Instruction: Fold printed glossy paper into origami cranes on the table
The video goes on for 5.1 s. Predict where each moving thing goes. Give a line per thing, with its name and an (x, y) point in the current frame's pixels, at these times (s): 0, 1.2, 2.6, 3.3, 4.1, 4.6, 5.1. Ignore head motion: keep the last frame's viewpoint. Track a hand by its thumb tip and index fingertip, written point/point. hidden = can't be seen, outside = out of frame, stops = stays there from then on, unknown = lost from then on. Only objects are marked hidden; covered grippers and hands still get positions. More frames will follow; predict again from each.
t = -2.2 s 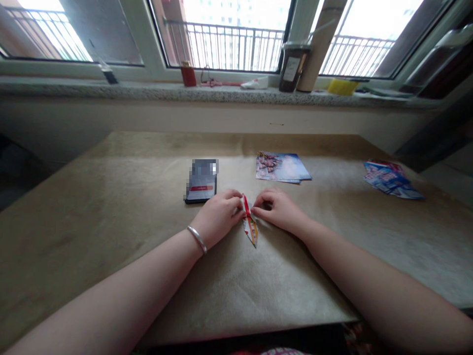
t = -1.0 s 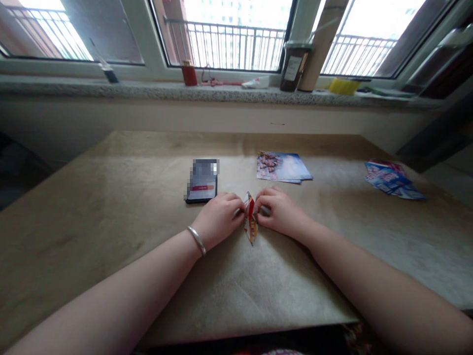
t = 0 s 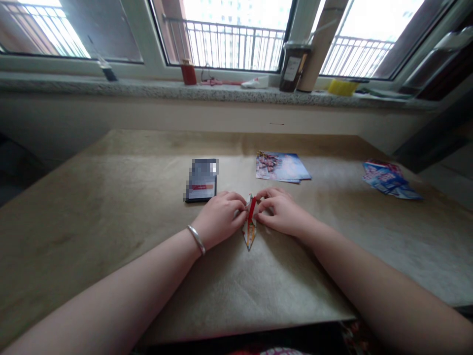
red and white folded paper crane: (251, 222) (250, 223) (252, 225) (252, 219) (250, 211) (251, 216) (254, 218)
left hand: (246, 213)/(247, 217) (249, 214)/(251, 212) (250, 215)/(248, 214) (249, 223)/(247, 213) (249, 218)/(250, 210) stops
right hand: (257, 215)/(256, 217) (255, 213)/(252, 206) (254, 214)/(252, 211) (255, 211)/(252, 212) (257, 210)/(258, 211) (260, 218)/(256, 215) (262, 213)/(257, 216)

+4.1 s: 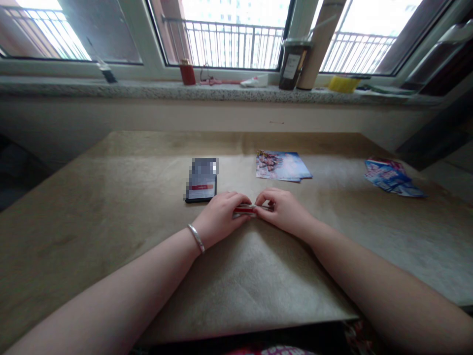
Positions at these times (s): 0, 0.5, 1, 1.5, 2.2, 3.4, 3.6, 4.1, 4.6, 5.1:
left hand: (249, 217)/(250, 209) (245, 217)/(248, 216) (249, 218)/(251, 220) (242, 210)/(249, 212) (241, 214)/(245, 213) (244, 216)/(243, 217) (244, 216)/(242, 215) (245, 213)/(244, 213) (245, 208)/(243, 211) (244, 209)/(241, 210)

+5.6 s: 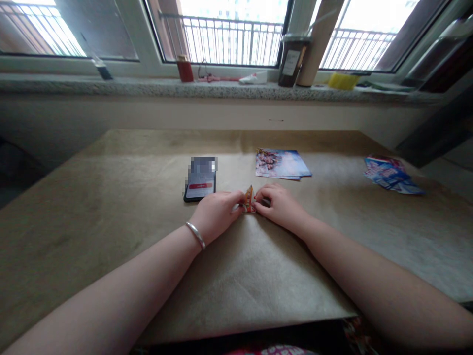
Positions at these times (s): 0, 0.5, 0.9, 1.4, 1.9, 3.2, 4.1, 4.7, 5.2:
red and white folded paper crane: (250, 201) (249, 202) (249, 202) (248, 202) (248, 202) (249, 207) (249, 209) stops
left hand: (242, 209)/(244, 205) (246, 209)/(244, 211) (246, 209)/(245, 210) (240, 212)/(245, 213) (242, 216)/(246, 216) (240, 213)/(249, 210) (243, 212)/(241, 213) stops
right hand: (254, 204)/(257, 206) (255, 204)/(257, 204) (254, 204)/(255, 204) (252, 207)/(252, 207) (258, 212)/(251, 214) (256, 209)/(255, 209) (258, 207)/(256, 210) (256, 210)/(253, 206) (256, 214)/(254, 211)

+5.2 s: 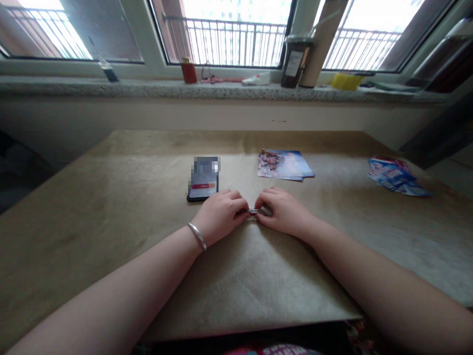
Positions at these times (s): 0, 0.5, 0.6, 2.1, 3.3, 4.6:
red and white folded paper crane: (252, 213) (252, 214) (252, 214) (251, 209) (252, 209) (247, 194)
left hand: (248, 214)/(244, 215) (247, 214)/(245, 217) (248, 214)/(246, 217) (245, 206)/(251, 209) (247, 215)/(252, 211) (255, 202)/(243, 185)
right hand: (259, 214)/(257, 212) (259, 214)/(258, 217) (259, 213)/(259, 217) (256, 205)/(260, 208) (258, 216)/(258, 213) (262, 198)/(262, 201)

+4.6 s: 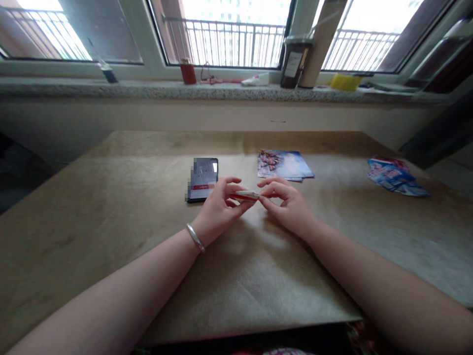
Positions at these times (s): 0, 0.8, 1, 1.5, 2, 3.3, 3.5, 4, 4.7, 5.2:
red and white folded paper crane: (247, 195) (247, 197) (248, 198) (248, 200) (248, 201) (251, 209) stops
left hand: (254, 203)/(243, 186) (250, 206)/(252, 205) (253, 206)/(253, 207) (251, 207)/(251, 210) (252, 205)/(251, 209) (253, 212)/(252, 218) (255, 212)/(253, 218) (254, 211)/(254, 214) stops
right hand: (261, 199)/(261, 202) (257, 209)/(257, 210) (258, 210)/(259, 212) (257, 212)/(259, 215) (256, 212)/(254, 213) (257, 203)/(261, 201) (258, 202)/(263, 201) (257, 204)/(261, 200) (257, 203)/(260, 201) (264, 203)/(259, 201)

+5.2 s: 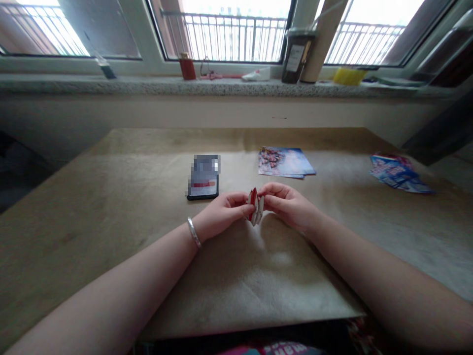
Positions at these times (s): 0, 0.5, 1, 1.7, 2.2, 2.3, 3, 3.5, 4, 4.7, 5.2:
red and white folded paper crane: (255, 206) (256, 208) (256, 207) (251, 211) (251, 210) (251, 210) (249, 207) (247, 206) (247, 205) (251, 203) (254, 196)
left hand: (257, 209)/(258, 211) (259, 211)/(258, 213) (259, 209)/(258, 209) (258, 208)/(253, 209) (259, 206)/(252, 211) (259, 207)/(252, 212) (256, 204)/(249, 210) (256, 204)/(251, 206) (254, 204)/(249, 205) (256, 203)/(253, 201) (254, 201)/(254, 195)
right hand: (265, 199)/(260, 197) (265, 200)/(259, 198) (260, 200)/(263, 197) (260, 203)/(259, 206) (260, 202)/(262, 204) (260, 201)/(261, 205) (261, 205)/(259, 207) (259, 206)/(259, 208) (256, 206)/(259, 207) (255, 208)/(256, 210) (257, 200)/(260, 205)

